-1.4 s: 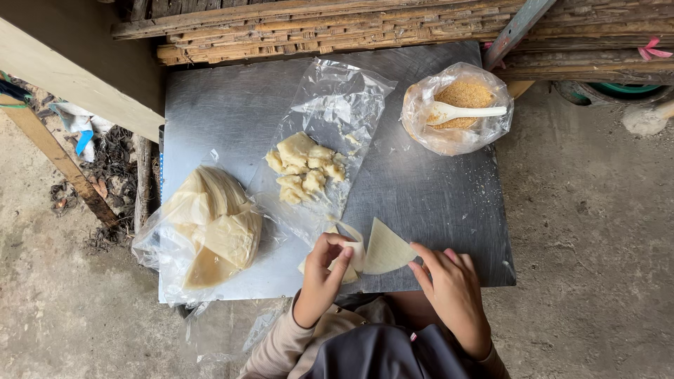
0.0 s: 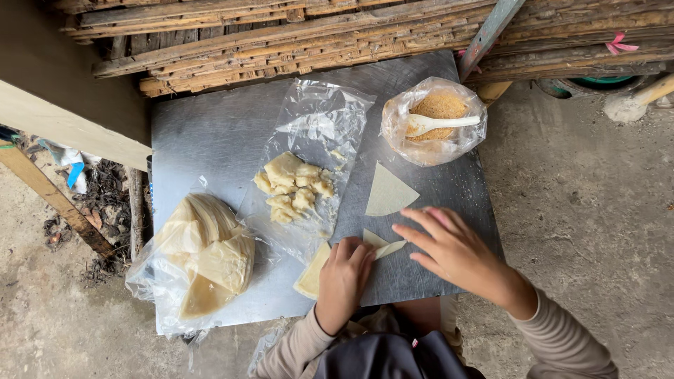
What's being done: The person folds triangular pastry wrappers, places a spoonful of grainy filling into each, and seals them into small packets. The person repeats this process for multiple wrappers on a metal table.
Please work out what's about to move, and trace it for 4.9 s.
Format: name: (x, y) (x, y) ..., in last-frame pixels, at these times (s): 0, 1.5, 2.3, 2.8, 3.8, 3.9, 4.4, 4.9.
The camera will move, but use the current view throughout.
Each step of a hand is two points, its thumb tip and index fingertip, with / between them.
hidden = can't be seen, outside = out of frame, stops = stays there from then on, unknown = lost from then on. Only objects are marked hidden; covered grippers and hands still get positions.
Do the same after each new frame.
triangular pastry wrapper: (383, 246) (392, 271) (387, 286) (397, 227) (399, 207) (401, 207) (394, 204) (388, 206)
left hand: (373, 256)/(370, 248) (384, 264)/(382, 257) (378, 270)/(375, 262) (387, 269)/(379, 231) (361, 231)/(370, 218) (373, 223)/(374, 213) (365, 218)/(367, 210) (360, 219)/(362, 210)
right hand: (410, 257)/(397, 224) (396, 244)/(397, 243) (399, 280)/(395, 252) (411, 215)/(413, 212) (420, 211)/(426, 202) (408, 230)/(416, 220) (387, 229)/(393, 228) (379, 235)/(382, 226)

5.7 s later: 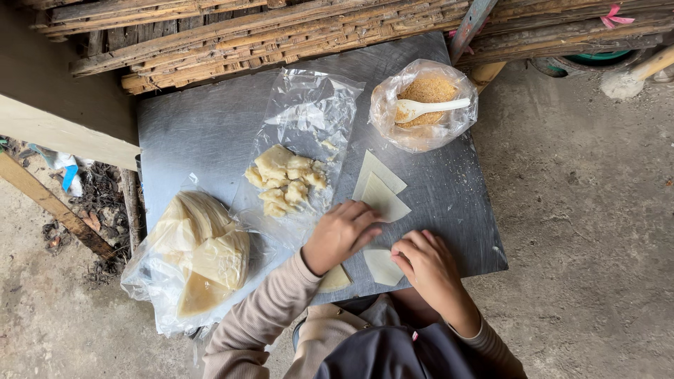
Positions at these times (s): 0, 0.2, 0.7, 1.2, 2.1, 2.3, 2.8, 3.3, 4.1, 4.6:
triangular pastry wrapper: (382, 266) (383, 253) (381, 222) (382, 233) (375, 221) stops
triangular pastry wrapper: hidden hidden hidden hidden hidden hidden (327, 265) (324, 266) (353, 267) (381, 261)
left hand: (378, 234)/(376, 219) (386, 255)/(393, 238) (374, 229)/(375, 220) (362, 231)/(373, 220) (334, 299)/(332, 280) (338, 292)/(332, 276) (334, 280)/(330, 274) (297, 257)/(295, 253) (349, 276)/(340, 257) (368, 278)/(360, 264)
right hand: (393, 256)/(397, 251) (398, 251)/(399, 245) (396, 224)/(398, 214) (396, 245)/(394, 234) (375, 268)/(373, 248) (365, 276)/(361, 261) (354, 286)/(350, 275) (347, 289)/(340, 277) (364, 297)/(365, 282) (390, 276)/(394, 264)

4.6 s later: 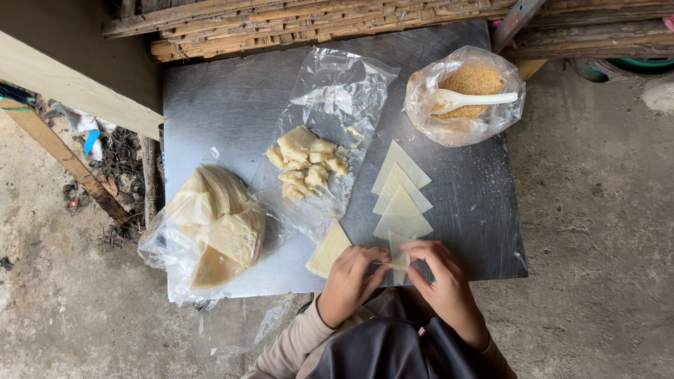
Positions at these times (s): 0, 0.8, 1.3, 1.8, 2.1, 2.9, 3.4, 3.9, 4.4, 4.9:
triangular pastry wrapper: (399, 253) (436, 224) (393, 228) (407, 238) (403, 232) stops
triangular pastry wrapper: (390, 267) (414, 257) (383, 273) (374, 256) (391, 278) (397, 280) (406, 264) (405, 258) (406, 263) (398, 272)
left hand: (385, 268)/(379, 253) (402, 293)/(407, 270) (377, 287)/(375, 278) (363, 261)/(364, 252) (387, 266)/(395, 251) (399, 298)/(408, 241) (393, 251)/(396, 235) (390, 253)/(387, 235) (383, 249)/(380, 242) (379, 250)/(382, 229)
right hand: (408, 268)/(413, 257) (447, 248)/(453, 241) (406, 247)/(404, 239) (428, 266)/(420, 236) (394, 278)/(393, 246) (408, 271)/(409, 238) (424, 255)/(427, 238) (428, 268)/(434, 252) (430, 265)/(438, 255) (422, 274)/(420, 265)

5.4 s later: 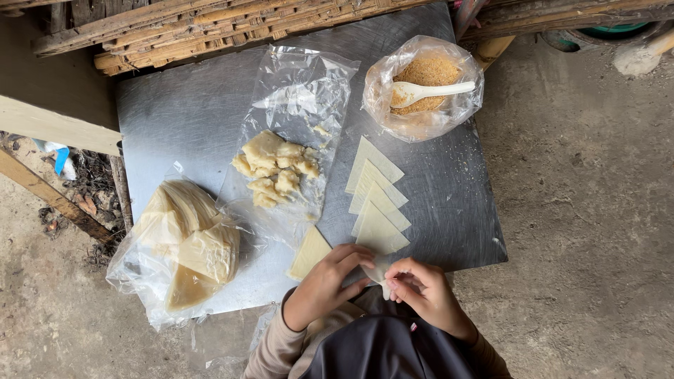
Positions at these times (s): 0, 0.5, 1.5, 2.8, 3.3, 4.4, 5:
triangular pastry wrapper: (378, 278) (378, 266) (388, 261) stops
left hand: (369, 283)/(371, 264) (372, 254)/(374, 247) (380, 243)/(383, 226) (302, 269)/(302, 260) (295, 269)/(292, 259) (299, 264)/(296, 257) (349, 280)/(348, 265)
right hand: (391, 283)/(389, 277) (396, 271)/(398, 259) (412, 274)/(414, 267) (325, 190)/(288, 179) (330, 191)/(308, 188) (347, 179)/(321, 184) (400, 243)/(382, 244)

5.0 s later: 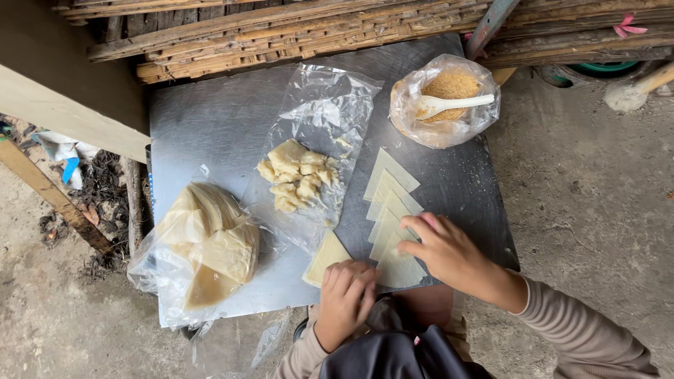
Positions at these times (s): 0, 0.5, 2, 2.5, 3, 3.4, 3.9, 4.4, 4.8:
left hand: (369, 282)/(369, 266) (392, 261)/(371, 226) (393, 264)/(372, 231) (393, 265)/(385, 233) (393, 268)/(390, 244) (393, 269)/(383, 247) (396, 267)/(373, 230) (396, 267)/(372, 231) (396, 270)/(383, 240)
right hand: (419, 245)/(401, 247) (431, 240)/(404, 220) (416, 259)/(401, 237) (412, 256)/(404, 238) (438, 240)/(408, 228) (438, 246)/(397, 240) (422, 254)/(395, 236) (442, 246)/(404, 235) (434, 245)/(401, 234)

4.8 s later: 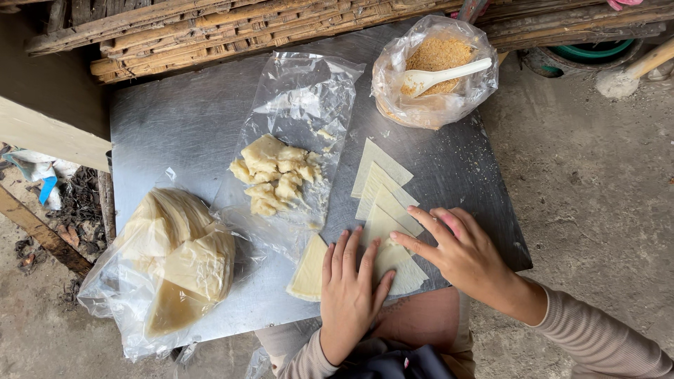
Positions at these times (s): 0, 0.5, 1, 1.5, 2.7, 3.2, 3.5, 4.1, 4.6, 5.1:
left hand: (391, 271)/(374, 238) (391, 274)/(386, 255) (391, 274)/(386, 254) (391, 274)/(381, 253) (388, 269)/(362, 234) stops
right hand: (431, 240)/(394, 229) (444, 234)/(394, 224) (424, 234)/(390, 224) (437, 255)/(387, 243) (423, 255)/(383, 244) (447, 214)/(407, 193) (424, 246)/(376, 231) (405, 211)/(368, 194) (412, 220)/(369, 211) (435, 189)/(395, 164)

